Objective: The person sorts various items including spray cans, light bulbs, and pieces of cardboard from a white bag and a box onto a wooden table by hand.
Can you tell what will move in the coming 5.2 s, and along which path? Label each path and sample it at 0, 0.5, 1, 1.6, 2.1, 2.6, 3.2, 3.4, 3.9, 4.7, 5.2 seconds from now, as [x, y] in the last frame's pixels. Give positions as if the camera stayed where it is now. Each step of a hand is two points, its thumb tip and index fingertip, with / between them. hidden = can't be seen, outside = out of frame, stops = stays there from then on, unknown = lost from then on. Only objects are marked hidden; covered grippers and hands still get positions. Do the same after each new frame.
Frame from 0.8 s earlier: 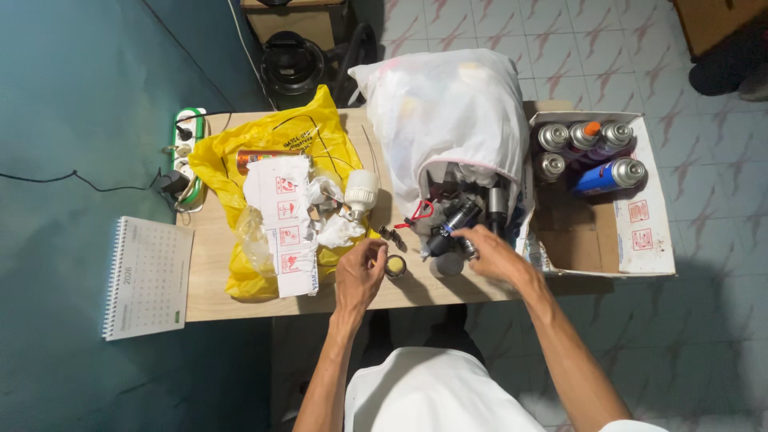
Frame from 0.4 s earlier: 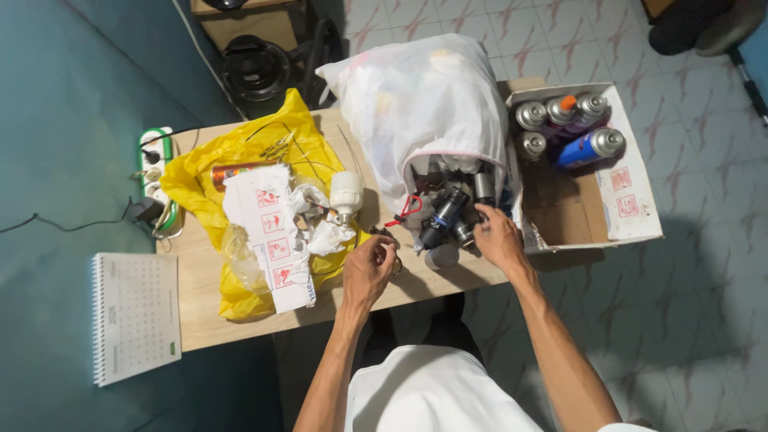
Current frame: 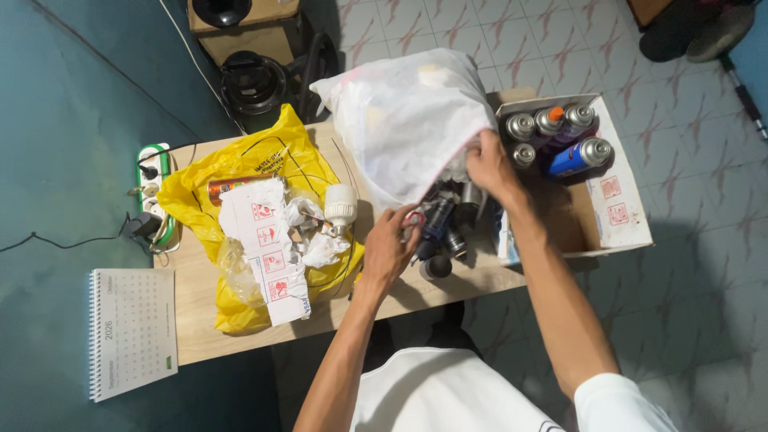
white mesh bag: [406, 122] [408, 99] [420, 103] [418, 113] stops
white and orange spray can: hidden hidden hidden hidden hidden [441, 195] [448, 232] [450, 230] [552, 214] [557, 157] [527, 155]
left hand: [419, 229]/[418, 207] [409, 159]/[411, 119] [374, 177]/[385, 137] [376, 191]/[386, 152] [383, 193]/[387, 151] [398, 195]/[399, 163] [432, 229]/[423, 201] [438, 237]/[433, 200] [557, 233]/[576, 185] [543, 158]/[545, 127] [526, 154]/[533, 132]
right hand: [475, 148]/[473, 136] [488, 143]/[477, 120] [455, 165]/[451, 158] [383, 140]/[391, 127] [392, 168]/[405, 151] [447, 219]/[473, 198] [458, 273]/[471, 230] [454, 262]/[471, 219] [535, 233]/[577, 188] [550, 162]/[567, 148] [546, 167]/[550, 154]

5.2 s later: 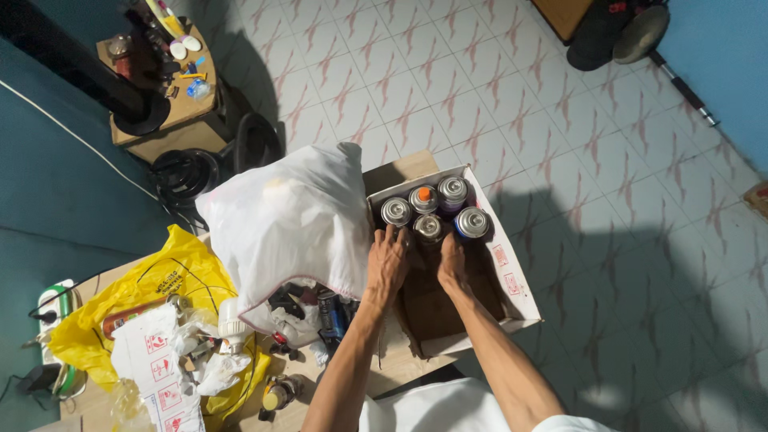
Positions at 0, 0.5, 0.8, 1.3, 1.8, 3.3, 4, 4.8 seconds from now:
blue spray can: [468, 226] [468, 226] [468, 226] [464, 225] [452, 222] [451, 232] stops
slim dark spray can with silver top: [400, 239] [401, 243] [400, 245] hidden hidden [399, 254] [399, 272] [399, 272]
left hand: [403, 253]/[404, 230] [404, 253]/[406, 231] [406, 258]/[402, 224] [418, 259]/[418, 224] [433, 253]/[428, 224] [398, 264]/[380, 225] [271, 360]/[269, 349] outside/[259, 413]
right hand: [447, 244]/[450, 228] [439, 245]/[446, 221] [436, 248]/[446, 233] [455, 242]/[463, 210] [452, 230]/[452, 202] [469, 237]/[474, 205] [379, 317]/[382, 321] [330, 415]/[331, 383]

